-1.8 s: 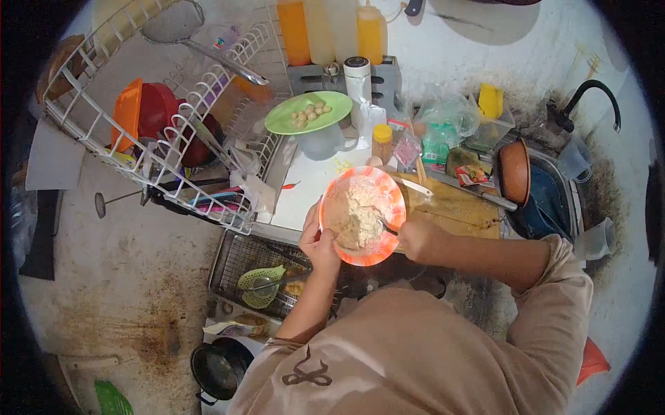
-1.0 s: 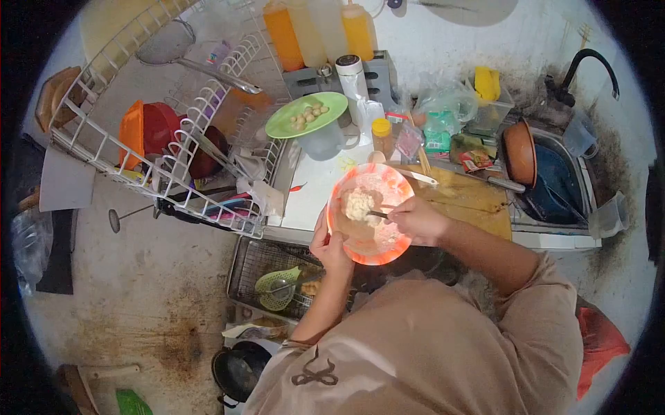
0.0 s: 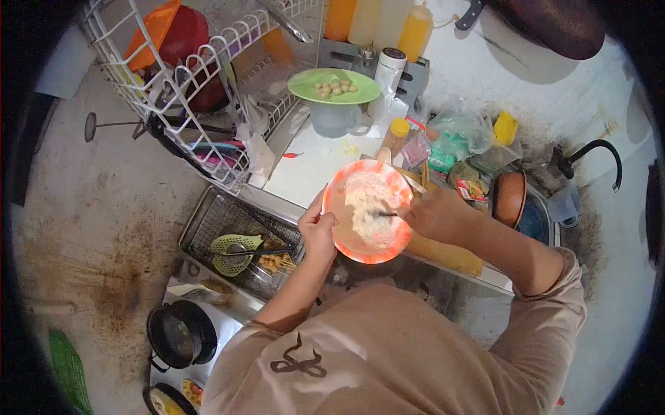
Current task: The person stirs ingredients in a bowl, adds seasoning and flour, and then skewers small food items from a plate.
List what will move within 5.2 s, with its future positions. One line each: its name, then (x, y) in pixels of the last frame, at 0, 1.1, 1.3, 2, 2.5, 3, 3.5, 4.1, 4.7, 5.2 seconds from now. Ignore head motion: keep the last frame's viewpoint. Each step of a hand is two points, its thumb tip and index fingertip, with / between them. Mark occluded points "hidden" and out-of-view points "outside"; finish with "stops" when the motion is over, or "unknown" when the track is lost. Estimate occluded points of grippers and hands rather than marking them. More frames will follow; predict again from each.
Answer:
orange and white plastic bowl: (368, 212) (367, 208) (368, 209) (371, 210) (360, 210) (360, 213) (367, 213) (368, 206) (382, 203) (383, 206)
metal spoon with dark handle: (387, 215) (397, 209) (392, 232) (383, 212) (395, 204) (390, 214) (379, 234) (388, 221) (417, 230) (417, 230)
red Royco seasoning sachet: (416, 124) (416, 124) (416, 124) (416, 124) (416, 124) (416, 124) (416, 124) (416, 124) (418, 122) (443, 110)
left hand: (334, 219)/(332, 188) (332, 217)/(327, 183) (331, 215)/(328, 182) (338, 222)/(335, 189) (320, 221)/(320, 184) (322, 220)/(319, 185) (329, 223)/(325, 186) (335, 221)/(330, 183) (347, 210)/(330, 190) (353, 182)/(339, 152)
right hand: (419, 218)/(417, 212) (415, 238)/(416, 231) (405, 250)/(404, 243) (395, 240)/(398, 234) (427, 235)/(424, 220) (423, 247)/(418, 229) (401, 240)/(403, 243) (402, 231)/(404, 227) (423, 126)/(426, 123) (454, 106)/(454, 104)

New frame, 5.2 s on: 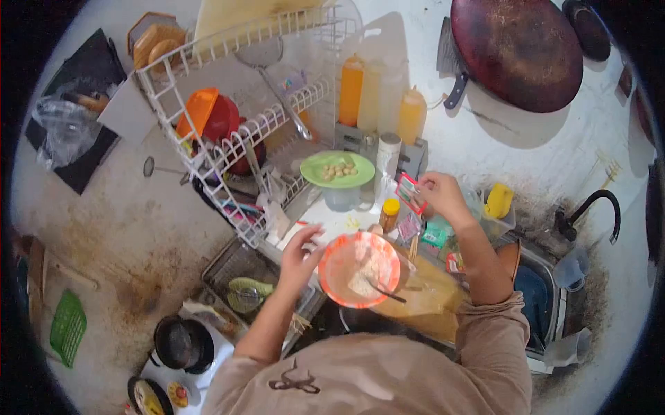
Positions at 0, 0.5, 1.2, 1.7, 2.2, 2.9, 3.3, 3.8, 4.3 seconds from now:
red Royco seasoning sachet: (412, 193) (376, 245) (376, 239) (377, 246) stops
left hand: (325, 250)/(318, 227) (369, 229)/(368, 226) (363, 250)/(359, 256) (359, 253)/(357, 251) (360, 256)/(359, 239) (359, 258)/(359, 251) (358, 258)/(359, 252) (358, 260)/(361, 248) (359, 258)/(362, 247)
right hand: (420, 189)/(422, 186) (400, 236)/(386, 235) (386, 257)/(388, 242) (388, 260)/(388, 252) (387, 262)/(389, 255) (386, 262)/(388, 256) (385, 260)/(388, 253) (383, 260)/(387, 250) (380, 261)/(383, 253)

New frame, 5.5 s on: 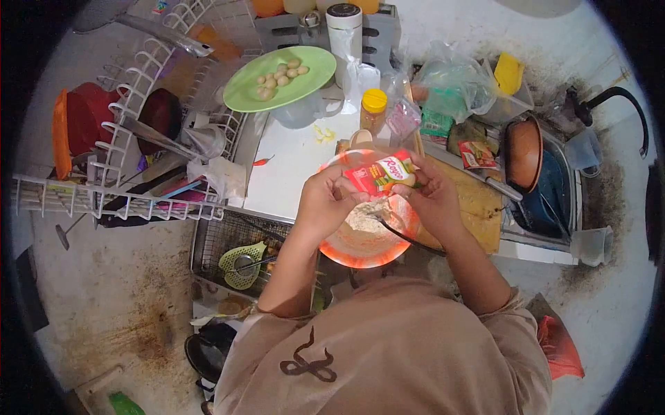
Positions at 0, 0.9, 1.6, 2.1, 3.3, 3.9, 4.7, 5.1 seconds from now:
orange and white plastic bowl: (366, 213) (366, 213) (366, 213) (366, 213) (366, 213) (371, 218) (378, 230) (379, 234)
metal spoon with dark handle: (408, 239) (408, 239) (408, 239) (408, 239) (397, 222) (390, 232) (405, 234) (415, 230)
red Royco seasoning sachet: (380, 174) (373, 182) (373, 178) (369, 160) hidden (267, 148) stops
left hand: (367, 195)/(363, 170) (364, 196)/(353, 175) (365, 196)/(356, 174) (368, 179)/(348, 142) (279, 156)/(263, 137) (332, 232)/(330, 194) (338, 235)/(340, 199) (339, 237)/(342, 203)
right hand: (396, 191)/(404, 153) (394, 193)/(409, 147) (394, 198)/(404, 152) (414, 176)/(431, 143) (429, 227)/(426, 222) (411, 233)/(418, 233) (436, 252)/(441, 247) (446, 247)/(448, 236)

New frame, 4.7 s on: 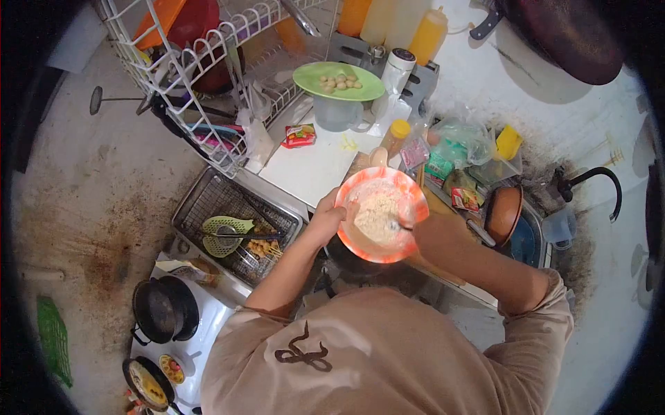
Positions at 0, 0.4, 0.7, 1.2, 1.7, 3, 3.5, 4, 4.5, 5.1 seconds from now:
metal spoon with dark handle: (401, 224) (408, 228) (387, 235) (403, 227) (408, 201) (413, 225) stops
clear plastic bag of flour: (258, 142) (258, 142) (258, 142) (258, 142) (258, 142) (256, 133) (293, 152) (440, 218) (455, 208) (441, 202)
left hand: (344, 214)/(354, 188) (345, 216)/(355, 191) (343, 214)/(352, 189) (344, 212)/(351, 190) (346, 208)/(354, 187) (258, 140)/(243, 137) (283, 137)/(284, 131) (480, 200)/(477, 174) (465, 224)/(471, 204) (434, 219)/(440, 201)
right hand: (424, 242)/(428, 241) (430, 245)/(433, 239) (410, 248)/(408, 243) (428, 244)/(428, 239) (425, 213)/(427, 214) (440, 233)/(449, 202) (491, 241)/(491, 225) (473, 217)/(447, 214) (490, 213)/(466, 202) (481, 209)/(466, 196)

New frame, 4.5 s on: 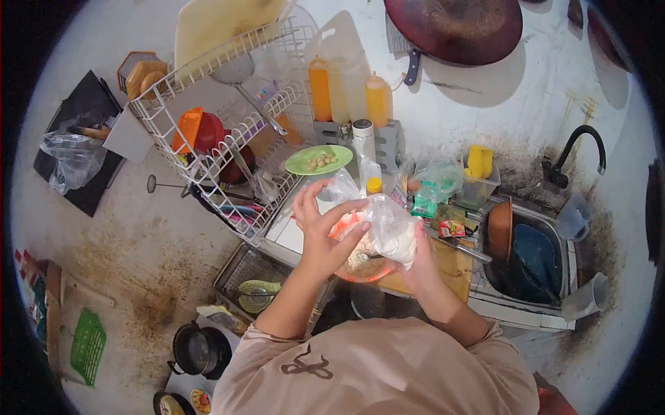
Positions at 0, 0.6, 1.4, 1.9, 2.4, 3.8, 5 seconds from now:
clear plastic bag of flour: (386, 225) (382, 226) (383, 226) (380, 229) (379, 230) (372, 229) (383, 216)
left hand: (365, 227)/(362, 212) (357, 233)/(354, 219) (345, 222)/(346, 218) (347, 236)/(348, 233) (344, 244)/(345, 240) (342, 245)/(340, 242) (363, 194)/(361, 195)
right hand: (420, 221)/(399, 219) (415, 221)/(405, 216) (394, 236)/(399, 209) (396, 238)/(396, 218) (394, 236)/(392, 218) (387, 234)/(381, 216) (398, 217)/(391, 220)

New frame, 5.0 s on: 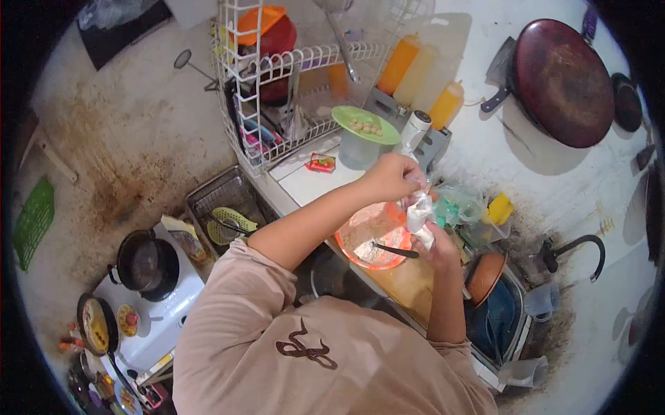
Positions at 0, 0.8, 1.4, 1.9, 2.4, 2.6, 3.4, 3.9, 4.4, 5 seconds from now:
metal spoon with dark handle: (395, 250) (387, 248) (385, 248) (380, 244) (387, 237) (392, 240) (388, 243) (398, 234) (399, 242) (362, 261)
clear plastic bag of flour: (419, 215) (326, 160) (294, 144) stops
left hand: (420, 186)/(416, 185) (317, 127)/(315, 127) (282, 132)/(283, 131) (303, 164)/(288, 153) (354, 230)/(358, 217) (359, 225)/(366, 212) (355, 243)/(358, 214) (351, 240)/(354, 212) (339, 243)/(343, 214) (337, 249)/(338, 217)
right hand: (425, 222)/(415, 220) (399, 249)/(406, 236) (390, 258)/(402, 253) (397, 250)/(395, 249) (400, 258)/(400, 258) (406, 259)/(407, 254) (400, 261)/(401, 258) (412, 256)/(413, 254) (422, 265)/(422, 260) (376, 274)/(377, 276)

